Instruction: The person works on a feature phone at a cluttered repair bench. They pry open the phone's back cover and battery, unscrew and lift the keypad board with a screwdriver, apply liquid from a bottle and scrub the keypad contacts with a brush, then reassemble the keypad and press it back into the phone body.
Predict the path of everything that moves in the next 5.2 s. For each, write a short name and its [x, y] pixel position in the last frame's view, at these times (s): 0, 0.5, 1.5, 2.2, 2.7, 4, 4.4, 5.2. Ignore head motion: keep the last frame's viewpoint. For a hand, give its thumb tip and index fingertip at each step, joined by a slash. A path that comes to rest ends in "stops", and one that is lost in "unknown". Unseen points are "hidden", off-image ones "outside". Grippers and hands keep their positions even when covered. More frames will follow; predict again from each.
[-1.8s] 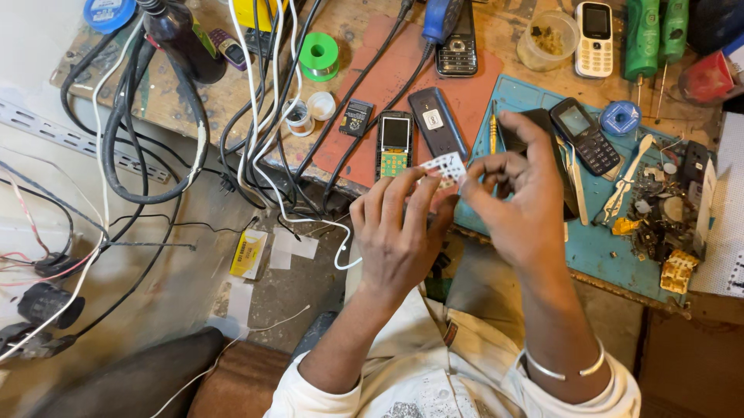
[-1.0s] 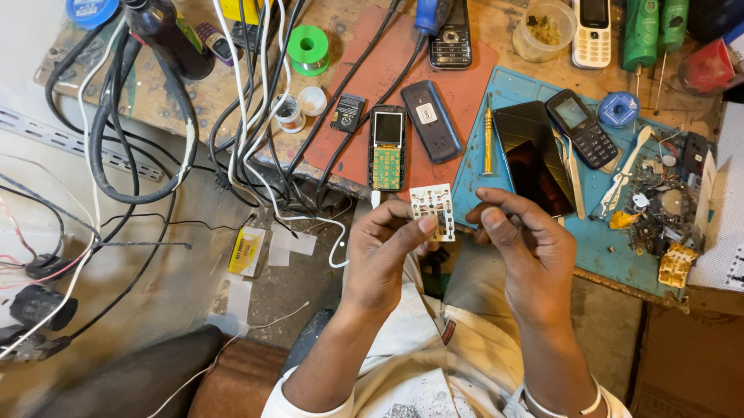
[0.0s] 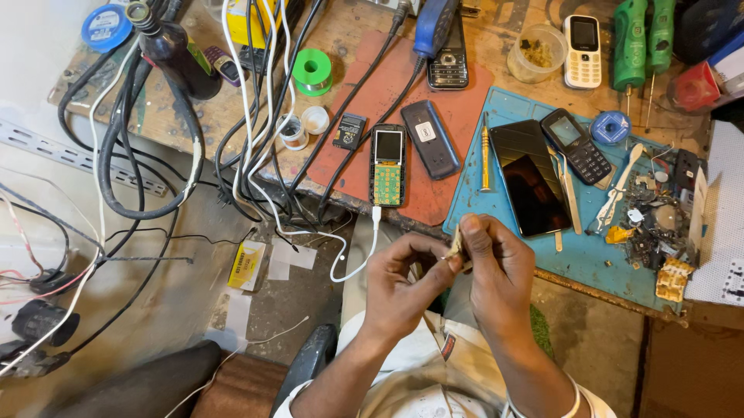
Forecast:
white keypad membrane: [457, 246] [439, 227] [430, 218] [432, 217] stops
white toothbrush: [617, 190] [628, 166] [471, 238] [465, 224] [478, 204] [469, 230] [469, 219] [476, 231]
left hand: [452, 262]/[446, 254] [438, 240]/[438, 247] [431, 228]/[434, 249] [432, 228]/[434, 250] [435, 228]/[436, 247] [424, 228]/[428, 241] stops
right hand: [473, 219]/[457, 240] [593, 185]/[605, 181] [477, 253]/[474, 224] [461, 228]/[457, 211] [467, 215]/[467, 198] [459, 227]/[459, 211] [456, 219]/[461, 209] [469, 220]/[474, 206]

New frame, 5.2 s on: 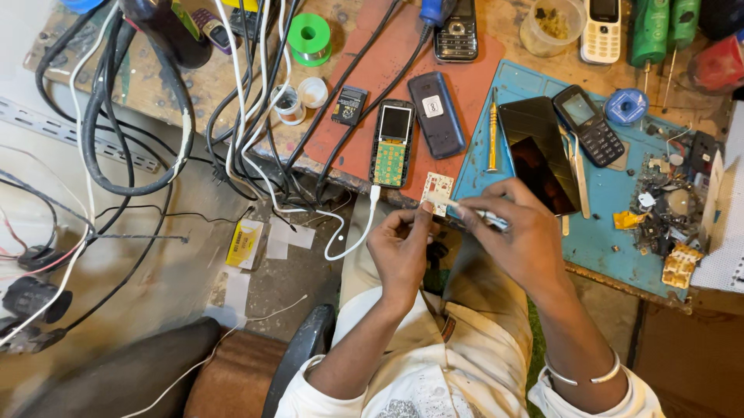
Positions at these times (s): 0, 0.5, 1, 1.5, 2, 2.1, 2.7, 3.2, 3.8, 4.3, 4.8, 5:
white toothbrush: [479, 214] [492, 194] [529, 170] [571, 139] [612, 166] [615, 176] [593, 220] [512, 209] [469, 179] [477, 178] [501, 181] [501, 187]
right hand: [471, 202]/[477, 188] [475, 208]/[481, 195] [508, 177]/[539, 158] [510, 172]/[609, 107] [570, 174]/[638, 138] [587, 177]/[643, 146] [575, 209]/[621, 173] [512, 219]/[513, 203] [457, 192]/[462, 185] [462, 192]/[472, 186] [481, 191]/[490, 186] [481, 198]/[489, 194]

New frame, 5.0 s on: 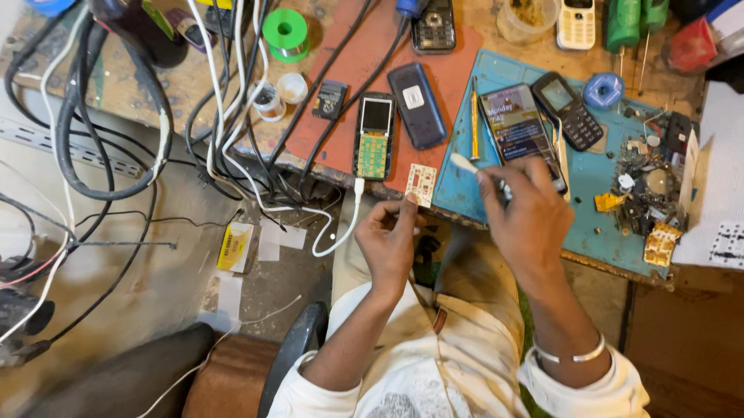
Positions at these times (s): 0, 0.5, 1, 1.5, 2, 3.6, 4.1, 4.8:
white keypad membrane: [421, 185] [424, 191] [459, 218] [464, 221] [463, 215] [274, 319] [273, 333] [296, 261]
white toothbrush: [485, 176] [599, 128] [607, 148] stops
left hand: [410, 202]/[414, 213] [413, 204]/[417, 209] [438, 226]/[444, 220] [409, 212]/[442, 222] [436, 197]/[453, 219] [278, 325]/[273, 326] [274, 335]/[268, 336] [290, 272]/[277, 274]
right hand: [467, 189]/[475, 185] [598, 145]/[599, 136] [510, 205]/[499, 191] [486, 221]/[481, 224] [462, 232]/[463, 234] unknown

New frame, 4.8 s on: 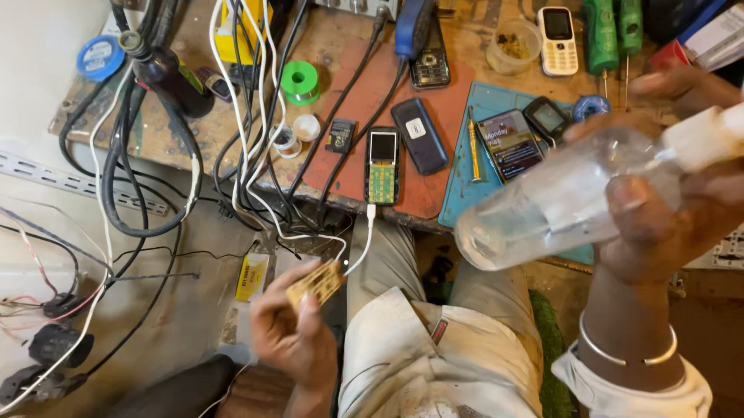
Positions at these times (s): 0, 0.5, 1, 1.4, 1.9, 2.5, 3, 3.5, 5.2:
white keypad membrane: [315, 286] [407, 230] [425, 226] [430, 221] [434, 225] [419, 229] [433, 227] [439, 233] [428, 245]
clear spray bottle: [587, 192] [499, 369] [513, 341] [489, 296] [502, 287] [506, 286] [519, 279] [515, 286] hidden
left hand: [310, 297]/[297, 300] [393, 227]/[391, 233] [414, 226]/[408, 230] [420, 220]/[414, 225] [425, 224]/[417, 227] [423, 225]/[427, 214] [445, 238]/[438, 200] [446, 242]/[442, 206] [421, 262]/[434, 258]
right hand: [597, 167]/[696, 118] [525, 350]/[497, 286] [501, 336]/[529, 260] [453, 290]/[491, 233] [468, 279]/[519, 230] [467, 289]/[509, 246] [478, 282]/[526, 239] [477, 291]/[517, 246] [539, 56]/outside

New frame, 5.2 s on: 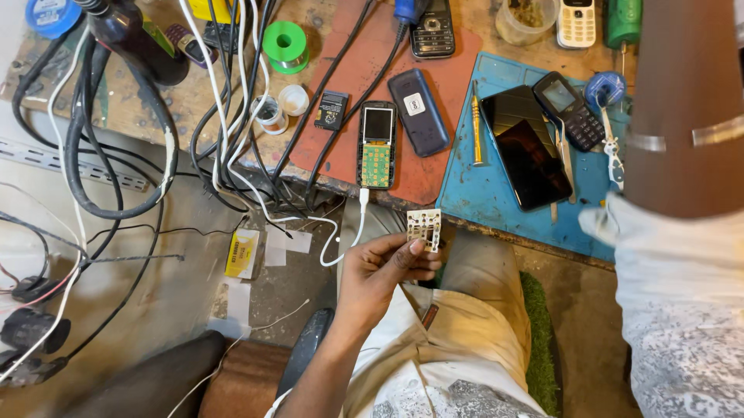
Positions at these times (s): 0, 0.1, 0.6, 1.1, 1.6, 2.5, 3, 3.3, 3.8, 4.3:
white keypad membrane: [423, 229] [429, 233] [428, 264] hidden hidden hidden hidden hidden [420, 260] [423, 256]
left hand: [415, 246]/[429, 242] [418, 251]/[429, 247] [404, 287]/[407, 282] [380, 301]/[380, 288] [384, 294]/[382, 280] [383, 286]/[381, 271] [390, 288]/[382, 272] [405, 291]/[397, 273] [396, 270]/[402, 265] [395, 273]/[406, 270]

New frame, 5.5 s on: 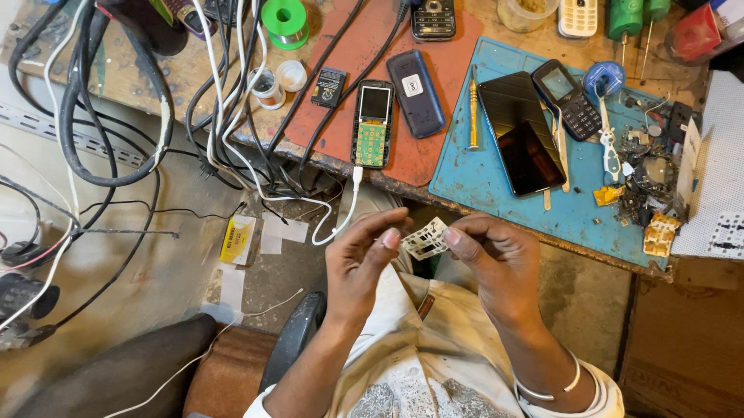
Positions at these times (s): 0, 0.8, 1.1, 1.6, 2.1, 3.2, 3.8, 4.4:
white keypad membrane: [427, 239] [440, 250] [450, 250] [473, 237] [478, 273] [374, 147] stops
left hand: [397, 240]/[402, 222] [426, 249]/[429, 247] [427, 259]/[431, 257] [412, 253]/[412, 265] [388, 244]/[333, 249] [349, 282]/[341, 280] [350, 181]/[349, 166] [348, 180]/[353, 162]
right hand: [452, 236]/[448, 235] [456, 233]/[452, 245] [470, 234]/[464, 244] [504, 223]/[493, 232] [481, 235]/[483, 252] [382, 149]/[381, 138] [384, 153]/[380, 138] [386, 155]/[381, 140]

